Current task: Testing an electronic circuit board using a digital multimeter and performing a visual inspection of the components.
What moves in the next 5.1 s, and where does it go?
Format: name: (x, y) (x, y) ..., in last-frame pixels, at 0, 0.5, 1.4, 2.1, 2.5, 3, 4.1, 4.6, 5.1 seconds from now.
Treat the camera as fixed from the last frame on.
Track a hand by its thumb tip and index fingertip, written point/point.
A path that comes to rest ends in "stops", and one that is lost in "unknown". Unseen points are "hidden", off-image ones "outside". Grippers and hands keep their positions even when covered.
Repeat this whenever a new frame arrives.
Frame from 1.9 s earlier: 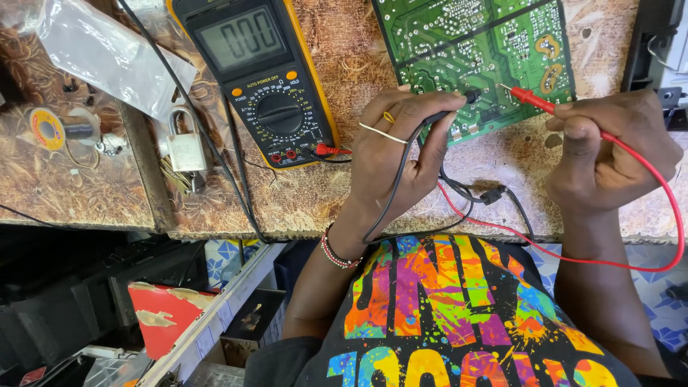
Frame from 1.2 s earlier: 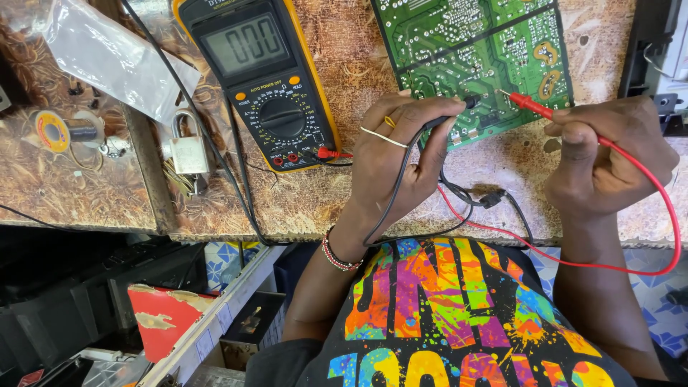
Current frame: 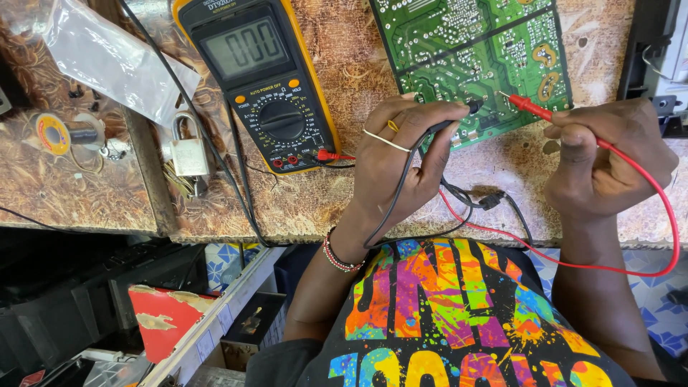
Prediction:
circuit board: (473, 53) (473, 53) (473, 53) (473, 53) (473, 53) (473, 53) (473, 53) (473, 53) (460, 17)
red multimeter probe: (541, 112) (541, 112) (638, 70) (577, 91) (663, 69) (626, 62) (411, 162) stops
black multimeter probe: (454, 116) (454, 116) (454, 138) (520, 181) (612, 156) (598, 166) hidden (437, 265) (437, 265)
left hand: (451, 126)/(461, 113) (451, 127)/(461, 114) (459, 142)/(455, 123) (487, 173)/(478, 157) (397, 155)/(422, 155) outside outside unknown
right hand: (576, 124)/(556, 123) (577, 122)/(556, 122) (540, 133)/(556, 114) (525, 155)/(516, 134) (581, 132)/(575, 109) (564, 128)/(553, 114) (429, 252)/(395, 224) (448, 172)/(457, 158) (462, 152)/(482, 150)

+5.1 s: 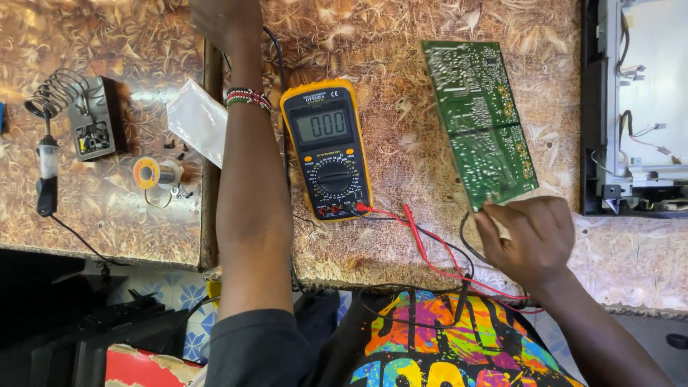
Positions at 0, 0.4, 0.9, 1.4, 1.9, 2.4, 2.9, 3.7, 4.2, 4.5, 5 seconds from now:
circuit board: (478, 121) (578, 90) (576, 91) (467, 116) (458, 117) (459, 117) (458, 123) (455, 117) (455, 114) (455, 114) (455, 120)
right hand: (476, 211)/(491, 211) (632, 178)/(639, 203) (638, 175)/(649, 189) (530, 176)/(535, 186) (523, 177)/(525, 182) (522, 177)/(525, 180) (545, 170)/(531, 198) (525, 175)/(522, 179) stops

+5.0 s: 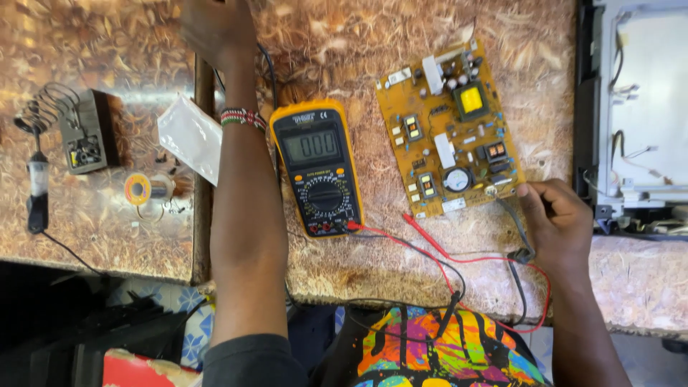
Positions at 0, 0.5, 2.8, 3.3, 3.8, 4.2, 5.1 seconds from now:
circuit board: (450, 131) (455, 140) (464, 119) (463, 117) (465, 111) (471, 117) (473, 120)
left hand: outside outside/(231, 12) unknown
right hand: (521, 186)/(518, 191) (528, 184)/(518, 186) (551, 185)/(547, 176) (548, 183)/(544, 174) (553, 182)/(552, 170) (555, 184)/(558, 169) (547, 181)/(552, 166)

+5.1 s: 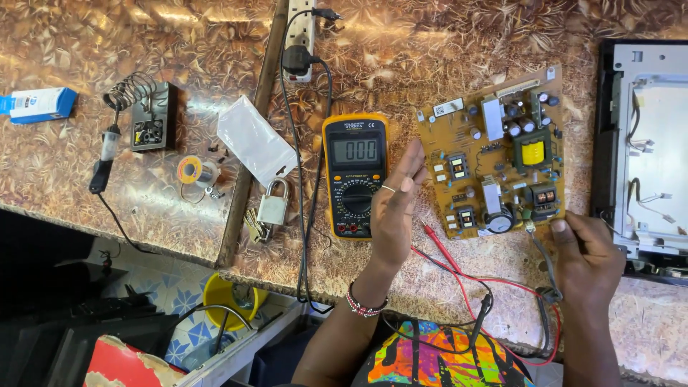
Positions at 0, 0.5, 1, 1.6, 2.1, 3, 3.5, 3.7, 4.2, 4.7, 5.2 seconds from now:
circuit board: (495, 156) (498, 156) (496, 156) (498, 156) (493, 154) (475, 195) (485, 206) (492, 214) (495, 212) (495, 212) (487, 216)
left hand: (408, 182)/(416, 146) (429, 192)/(418, 147) (428, 192)/(427, 180) (426, 192)/(425, 182) (430, 193)/(422, 164) (437, 210)/(392, 145) (444, 236)/(405, 149) (453, 250)/(428, 157) (436, 262)/(438, 180) (436, 264)/(440, 184) (450, 247)/(423, 155)
right hand: (557, 223)/(563, 210) (555, 224)/(566, 210) (554, 224)/(563, 211) (555, 224)/(563, 213) (557, 224)/(567, 212) (560, 237)/(575, 230) (560, 229)/(577, 222) (563, 227)/(580, 217) (563, 226)/(588, 215) (562, 225)/(584, 215) (560, 225)/(577, 217)

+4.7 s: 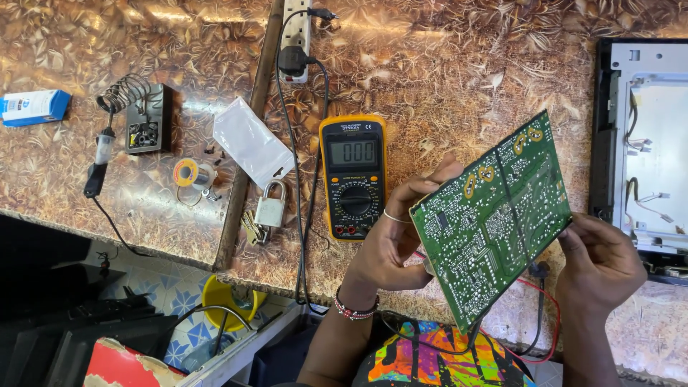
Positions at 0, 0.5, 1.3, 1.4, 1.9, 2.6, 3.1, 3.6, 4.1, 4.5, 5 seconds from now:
circuit board: (493, 215) (485, 219) (500, 172) (497, 165) (491, 166) (491, 161) (491, 160) (494, 159) stops
left hand: (435, 270)/(437, 189) (449, 253)/(420, 159) (435, 211)/(403, 149) (434, 209)/(404, 149) (421, 201)/(406, 147) (417, 204)/(411, 147) (416, 203)/(418, 154) (414, 204)/(423, 162) (413, 202)/(425, 166) stops
right hand: (561, 227)/(583, 217) (558, 227)/(575, 218) (550, 241)/(559, 235) (554, 240)/(561, 235) (556, 237)/(564, 233) stops

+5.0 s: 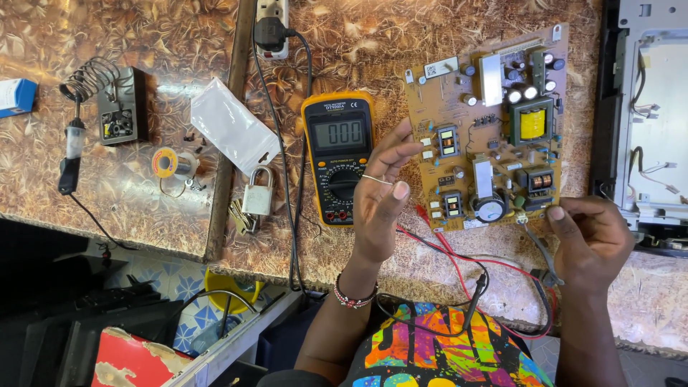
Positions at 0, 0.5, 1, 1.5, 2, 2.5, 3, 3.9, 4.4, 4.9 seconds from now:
circuit board: (488, 129) (488, 130) (486, 129) (488, 128) (486, 128) (487, 129) (485, 134) (485, 142) stops
left hand: (404, 187)/(418, 150) (402, 186)/(419, 151) (400, 184)/(419, 162) (400, 184)/(418, 179) stops

